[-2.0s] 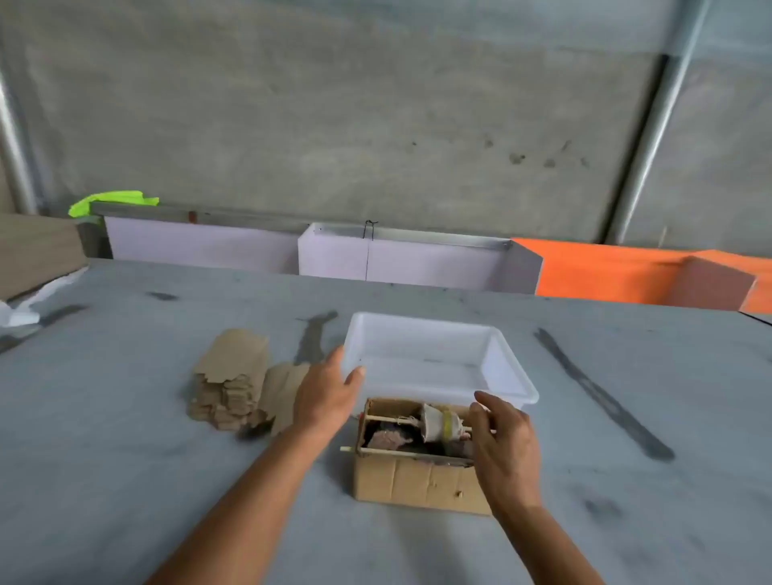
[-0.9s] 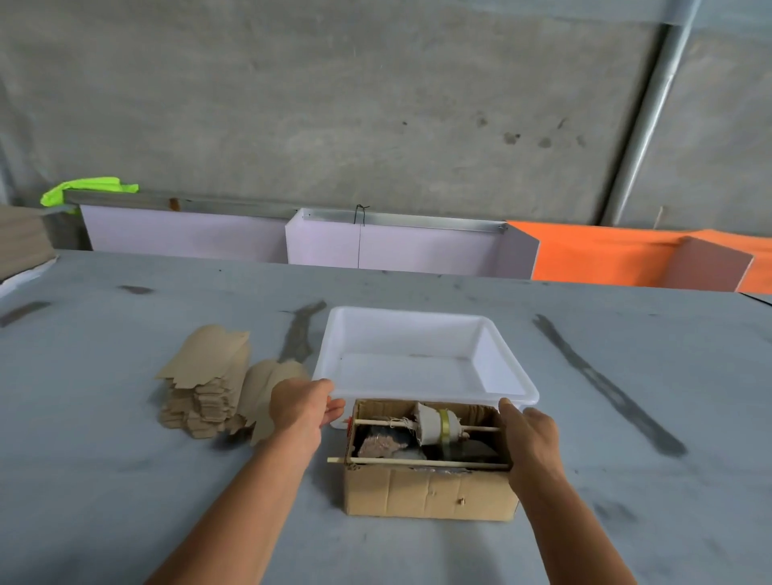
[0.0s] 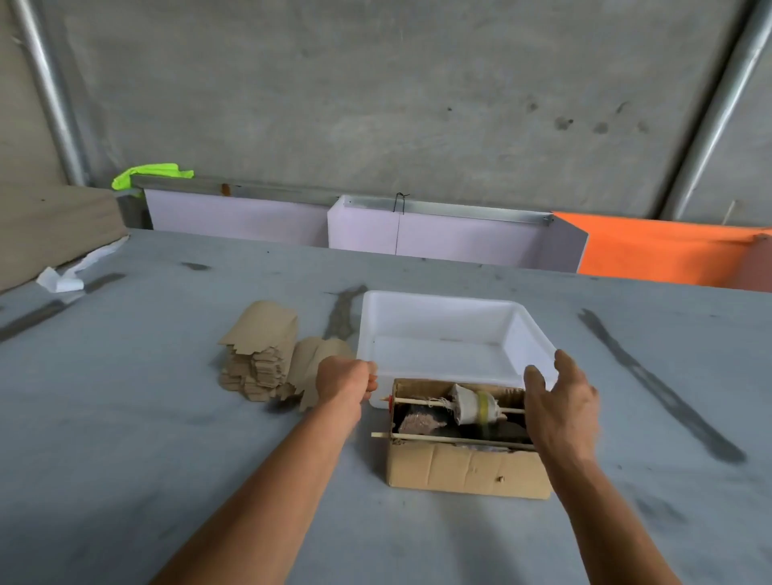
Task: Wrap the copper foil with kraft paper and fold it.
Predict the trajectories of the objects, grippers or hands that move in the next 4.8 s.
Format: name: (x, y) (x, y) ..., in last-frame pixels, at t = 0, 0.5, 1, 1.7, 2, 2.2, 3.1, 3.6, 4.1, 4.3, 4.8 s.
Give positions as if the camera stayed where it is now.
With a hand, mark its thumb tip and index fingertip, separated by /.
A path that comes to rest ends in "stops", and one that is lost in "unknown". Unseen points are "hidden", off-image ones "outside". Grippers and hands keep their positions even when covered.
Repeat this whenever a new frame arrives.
kraft-backed copper foil sheet: hidden (326, 373) (332, 360) (331, 369) (321, 363) (353, 378) (456, 477) (465, 548) (464, 550) (464, 550) (471, 555)
left hand: (371, 368)/(369, 370) (290, 368)/(293, 354) (273, 371)/(273, 330) (277, 392)/(281, 352) (280, 362)/(274, 335) (312, 354)/(300, 335) (409, 449)/(405, 457) outside (430, 551)/(422, 561) (426, 551)/(419, 565) outside
right hand: (536, 369)/(556, 353) (349, 365)/(344, 347) (313, 409)/(318, 378) (324, 411)/(315, 402) (335, 400)/(331, 382) (383, 371)/(377, 370) (496, 482)/(496, 485) outside (498, 574)/(505, 578) (504, 573)/(510, 578) outside

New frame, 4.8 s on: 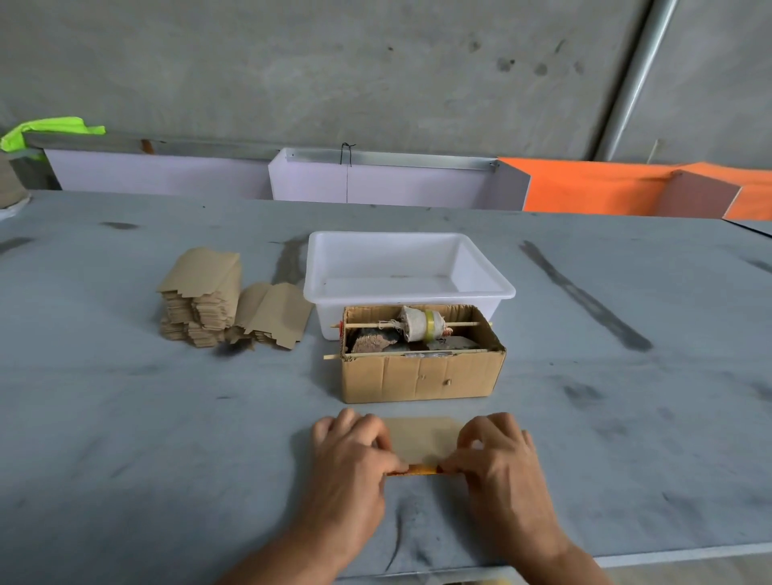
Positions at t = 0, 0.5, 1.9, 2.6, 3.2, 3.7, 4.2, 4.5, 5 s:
kraft-backed copper foil sheet: (422, 444) (418, 446) (406, 459) (407, 460) (402, 448) (422, 414) (424, 407) (424, 399) (417, 395)
left hand: (389, 476)/(414, 479) (380, 427)/(387, 417) (371, 444)/(386, 445) (390, 423)/(400, 418) (393, 490)/(385, 430) (384, 414)/(380, 420) (390, 408)/(383, 415) (384, 402)/(384, 403) (387, 390)/(385, 402)
right hand: (464, 477)/(443, 483) (473, 454)/(452, 458) (444, 433)/(441, 452) (451, 454)/(432, 458) (457, 467)/(459, 475) (468, 410)/(467, 394) (460, 416)/(455, 424) (457, 409)/(458, 411) (447, 414)/(443, 423)

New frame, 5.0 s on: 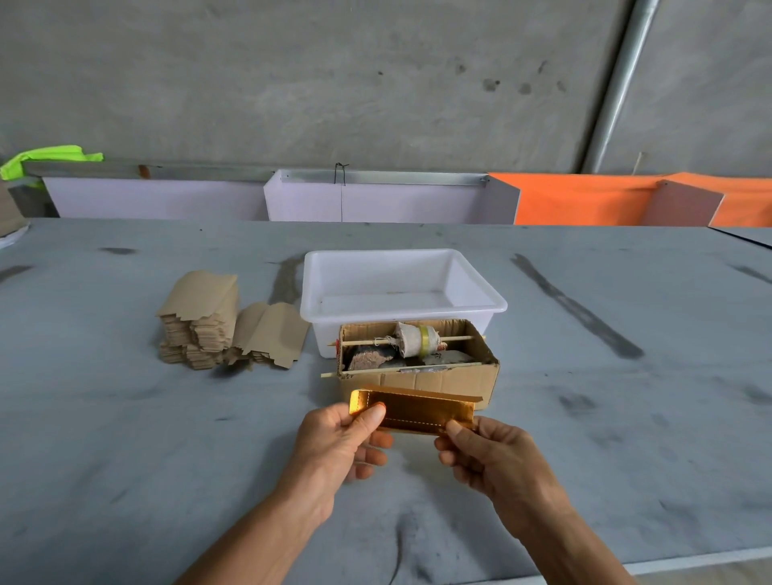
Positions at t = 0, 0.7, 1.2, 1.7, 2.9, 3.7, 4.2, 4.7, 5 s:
kraft-backed copper foil sheet: (414, 410) (419, 405) (419, 413) (428, 420) (414, 414) (410, 426) (418, 429) (413, 425) (409, 421)
left hand: (384, 406)/(382, 418) (388, 419)/(387, 421) (391, 425)/(386, 416) (404, 435)/(385, 433) (415, 432)/(388, 394) (381, 403)/(401, 418) (404, 433)/(406, 421) (404, 438)/(401, 412) (404, 440)/(401, 415)
right hand: (444, 428)/(439, 437) (447, 420)/(446, 423) (446, 431)/(458, 427) (454, 430)/(448, 422) (419, 435)/(445, 402) (438, 433)/(439, 412) (437, 429)/(433, 419) (421, 439)/(414, 427) (417, 439)/(408, 432)

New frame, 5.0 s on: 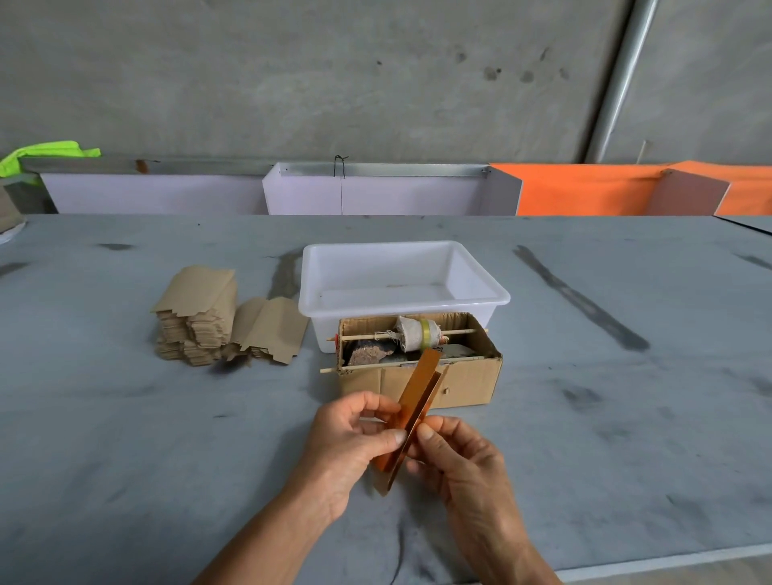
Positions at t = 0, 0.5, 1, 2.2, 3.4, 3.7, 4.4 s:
kraft-backed copper foil sheet: (410, 417) (412, 421) (418, 427) (426, 416) (387, 391) stops
left hand: (405, 436)/(401, 411) (415, 445)/(406, 417) (410, 439)/(408, 416) (398, 440)/(390, 404) (370, 399)/(372, 401) stops
right hand: (418, 436)/(409, 428) (420, 430)/(409, 431) (416, 441)/(405, 438) (429, 425)/(436, 432) (444, 335)/(439, 341) (428, 340)/(431, 352) (433, 339)/(427, 335)

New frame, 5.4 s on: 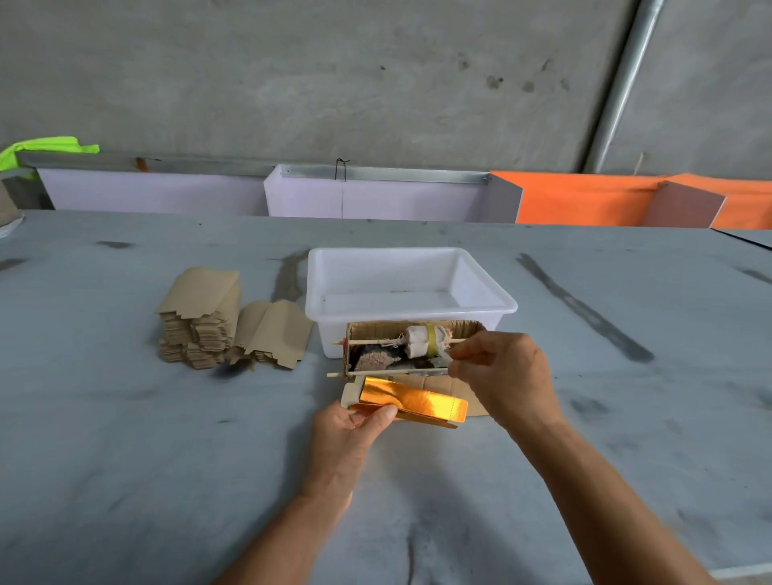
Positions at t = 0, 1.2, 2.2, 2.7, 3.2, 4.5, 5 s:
kraft-backed copper foil sheet: (408, 402) (391, 407) (392, 412) (391, 403) (362, 386) (382, 389) (381, 391)
left hand: (396, 410)/(393, 399) (380, 410)/(379, 405) (385, 417)/(387, 410) (379, 407)/(376, 400) (350, 393)/(347, 383) (371, 394)/(369, 383) (378, 395)/(376, 389)
right hand: (454, 366)/(445, 355) (445, 415)/(448, 408) (401, 434)/(401, 418) (408, 441)/(411, 426) (423, 442)/(417, 419) (389, 419)/(390, 404) (382, 419)/(385, 402)

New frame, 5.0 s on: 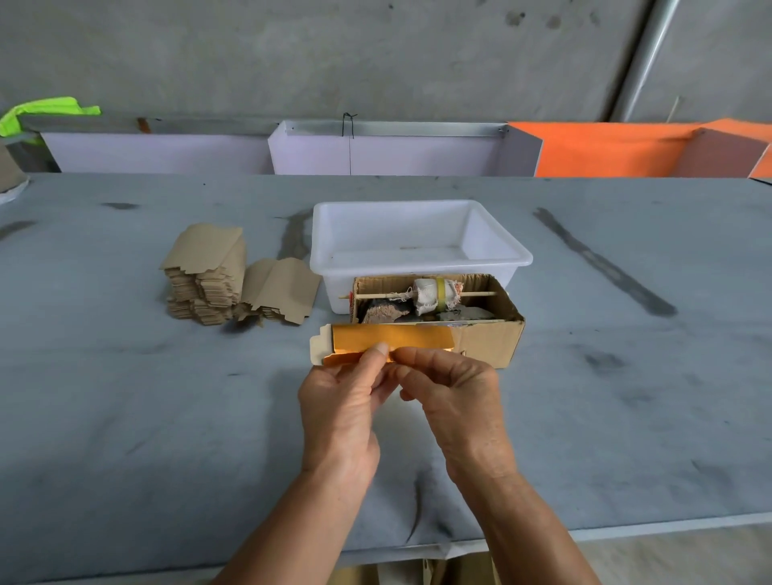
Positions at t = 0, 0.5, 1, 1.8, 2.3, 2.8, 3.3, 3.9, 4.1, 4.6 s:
kraft-backed copper foil sheet: (387, 341) (388, 356) (398, 355) (418, 370) (426, 385) (427, 383) (428, 381) (421, 373) (429, 377) (418, 374)
left hand: (385, 345)/(382, 340) (387, 350)/(379, 350) (397, 351)/(384, 351) (414, 367)/(395, 365) (425, 381)/(403, 376) (426, 381)/(411, 373) (426, 381)/(409, 367) (416, 375)/(399, 369) (418, 374)/(409, 374) (408, 375)/(406, 380)
right hand: (388, 369)/(390, 351) (390, 383)/(408, 374) (404, 374)/(406, 375) (435, 399)/(436, 384) (423, 388)/(428, 364) (438, 379)/(445, 342) (436, 382)/(439, 357) (436, 371)/(437, 365) (417, 381)/(429, 376) (430, 381)/(432, 352)

